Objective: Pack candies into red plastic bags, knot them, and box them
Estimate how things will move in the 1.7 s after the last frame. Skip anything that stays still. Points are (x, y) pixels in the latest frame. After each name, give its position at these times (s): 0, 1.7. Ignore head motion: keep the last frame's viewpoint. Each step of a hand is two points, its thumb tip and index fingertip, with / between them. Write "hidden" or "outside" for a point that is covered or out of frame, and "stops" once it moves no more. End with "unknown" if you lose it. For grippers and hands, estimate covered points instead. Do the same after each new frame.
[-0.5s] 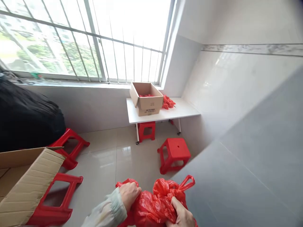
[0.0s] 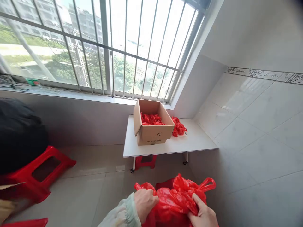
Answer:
bunch of red plastic bags: (171, 203) (177, 119)
left hand: (146, 213)/(152, 210) (176, 118)/(174, 114)
right hand: (193, 214)/(186, 196) (178, 115)/(177, 113)

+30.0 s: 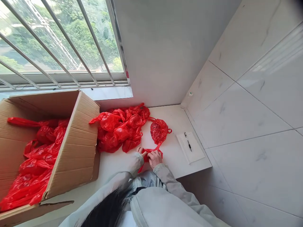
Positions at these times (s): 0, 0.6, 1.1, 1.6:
red plastic bag: (151, 154) (146, 158) (142, 161) (144, 160)
left hand: (150, 157)/(149, 153) (136, 160)/(134, 160) (142, 164)/(140, 161) (134, 159)/(132, 154)
right hand: (149, 160)/(147, 159) (158, 159)/(157, 156) (147, 161)/(148, 161) (157, 154)/(158, 155)

